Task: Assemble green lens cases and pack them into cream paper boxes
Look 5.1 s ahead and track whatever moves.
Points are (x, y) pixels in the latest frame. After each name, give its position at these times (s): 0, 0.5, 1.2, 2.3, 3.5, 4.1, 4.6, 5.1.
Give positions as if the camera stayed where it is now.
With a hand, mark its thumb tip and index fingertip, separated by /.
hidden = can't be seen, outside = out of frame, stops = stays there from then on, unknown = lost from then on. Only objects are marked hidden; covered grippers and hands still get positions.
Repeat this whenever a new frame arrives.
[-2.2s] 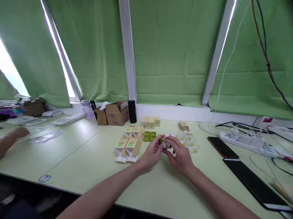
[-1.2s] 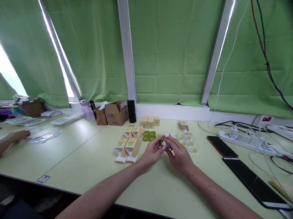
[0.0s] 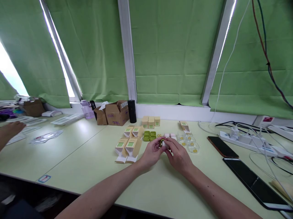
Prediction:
green lens case lid with white insert: (163, 143) (164, 143) (165, 144) (166, 143) (158, 135) stops
clear plastic lens case cup: (193, 148) (193, 148) (193, 148) (193, 148) (192, 147) (168, 151) (165, 150) (169, 140)
left hand: (168, 146)/(167, 138) (167, 146)/(167, 136) (163, 143)/(167, 136) (161, 146)/(168, 137) (158, 136)/(159, 137) (158, 136)/(159, 137) (158, 135)/(159, 138) (156, 134)/(158, 138)
right hand: (167, 148)/(163, 141) (167, 149)/(164, 138) (167, 149)/(165, 138) (169, 140)/(167, 139) (199, 148)/(197, 147) (176, 153)/(173, 147) (169, 156)/(163, 141) (174, 139)/(168, 139)

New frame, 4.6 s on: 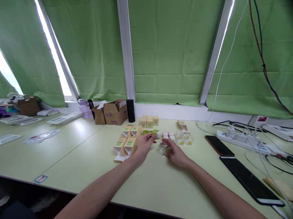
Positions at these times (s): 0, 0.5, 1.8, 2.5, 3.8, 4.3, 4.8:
green lens case lid with white insert: (157, 134) (155, 134) (158, 135) (161, 139) (163, 140) stops
clear plastic lens case cup: (163, 149) (167, 139) (166, 142) stops
left hand: (157, 135)/(157, 137) (155, 134)/(156, 138) (157, 135)/(159, 139) (162, 139)/(161, 143) (165, 142)/(163, 144) (163, 143)/(160, 135) (162, 148)/(162, 138)
right hand: (167, 155)/(162, 141) (172, 139)/(166, 138) (167, 144)/(166, 136) (167, 142)/(167, 136) (166, 143)/(167, 137) (171, 140)/(170, 133) (170, 140)/(168, 137)

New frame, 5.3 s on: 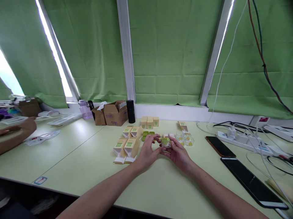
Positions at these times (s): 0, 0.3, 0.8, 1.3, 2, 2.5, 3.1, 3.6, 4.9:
green lens case lid with white insert: (165, 141) (166, 140) (163, 144) (161, 143) (165, 152) (163, 154) stops
clear plastic lens case cup: (167, 144) (167, 144) (166, 146) (162, 147) (165, 158) stops
cream paper box with green label: (183, 126) (183, 126) (183, 126) (183, 126) (182, 125) (183, 118) (159, 120) (156, 126) (163, 142)
left hand: (162, 148)/(160, 137) (163, 145)/(159, 136) (168, 151)/(163, 138) (165, 149)/(160, 137) (167, 160)/(166, 148) (159, 142)/(159, 138) (161, 129)/(160, 125) (155, 129)/(153, 125) (160, 143)/(159, 138)
right hand: (170, 141)/(167, 138) (171, 141)/(170, 136) (165, 147)/(169, 136) (173, 139)/(173, 135) (185, 130)/(183, 130) (185, 123)/(187, 119) (165, 138)/(168, 122) (169, 141)/(166, 134) (174, 146)/(168, 142)

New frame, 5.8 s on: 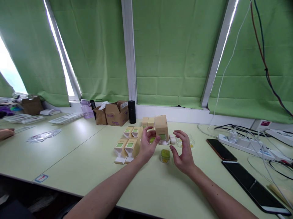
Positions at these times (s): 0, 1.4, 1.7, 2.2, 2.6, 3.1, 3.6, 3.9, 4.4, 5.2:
cream paper box with green label: (161, 129) (166, 138) (166, 139) (166, 139) (166, 139) (167, 139) (168, 138) (167, 137) (166, 136) (165, 135)
left hand: (160, 136)/(153, 128) (164, 143)/(164, 134) (163, 142)/(163, 134) (164, 142)/(163, 136) (164, 143)/(164, 136) (165, 143)/(165, 135) (171, 156)/(166, 131) (168, 149)/(166, 131) (164, 143)/(162, 133) (163, 141)/(161, 133)
right hand: (173, 145)/(175, 134) (172, 144)/(169, 134) (171, 144)/(169, 134) (170, 143)/(169, 134) (170, 142)/(169, 134) (170, 142)/(169, 134) (173, 139)/(173, 132) (172, 141)/(171, 132) (172, 143)/(169, 134) (171, 145)/(168, 135)

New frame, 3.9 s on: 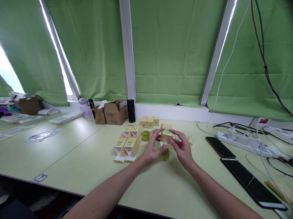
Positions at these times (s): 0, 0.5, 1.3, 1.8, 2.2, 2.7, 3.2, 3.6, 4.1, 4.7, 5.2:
cream paper box with green label: (167, 136) (165, 135) (164, 134) (164, 134) (165, 134) (165, 134) (165, 134) (165, 133) (165, 133) (164, 131) (165, 126)
left hand: (168, 147)/(165, 130) (164, 142)/(161, 131) (163, 140)/(160, 132) (163, 139)/(160, 132) (165, 142)/(164, 132) (165, 141)/(164, 133) (165, 141)/(164, 134) stops
right hand: (171, 140)/(170, 131) (171, 141)/(168, 132) (170, 143)/(167, 133) (168, 144)/(167, 133) (169, 143)/(168, 133) (169, 142)/(168, 133) (169, 142)/(168, 134) (169, 142)/(167, 134) (169, 142)/(167, 134) (168, 142)/(167, 132) (166, 146)/(167, 131)

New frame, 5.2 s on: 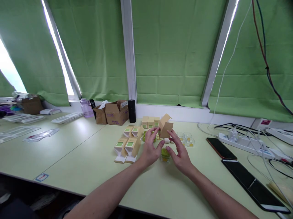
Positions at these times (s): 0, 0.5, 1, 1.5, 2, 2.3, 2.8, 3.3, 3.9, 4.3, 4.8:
green lens case lid with white insert: (165, 153) (165, 153) (167, 151) (172, 146) (172, 146) (172, 146) (172, 146) (177, 134) (170, 136) (168, 139) (166, 143)
clear plastic lens case cup: (165, 159) (165, 159) (165, 155) (170, 150) (171, 150) (171, 150) (171, 150) (173, 137) (166, 139) (165, 143) (164, 146)
cream paper box with green label: (166, 127) (157, 130) (156, 133) (163, 146) (163, 146) (163, 145) (163, 146) (163, 148) (165, 150) stops
left hand: (164, 140)/(161, 128) (160, 135)/(154, 130) (157, 139)/(153, 132) (160, 151)/(161, 139) (161, 141)/(162, 142) (159, 138)/(161, 135) (155, 144)/(159, 135) (156, 144)/(160, 137) (157, 146)/(162, 137) stops
right hand: (167, 146)/(168, 132) (167, 149)/(163, 138) (168, 155)/(166, 150) (173, 151)/(172, 146) (173, 150)/(172, 146) (173, 151)/(172, 146) (175, 152)/(171, 146) (177, 137)/(177, 130) (171, 140)/(169, 133) (171, 142)/(167, 136) (168, 147)/(166, 142)

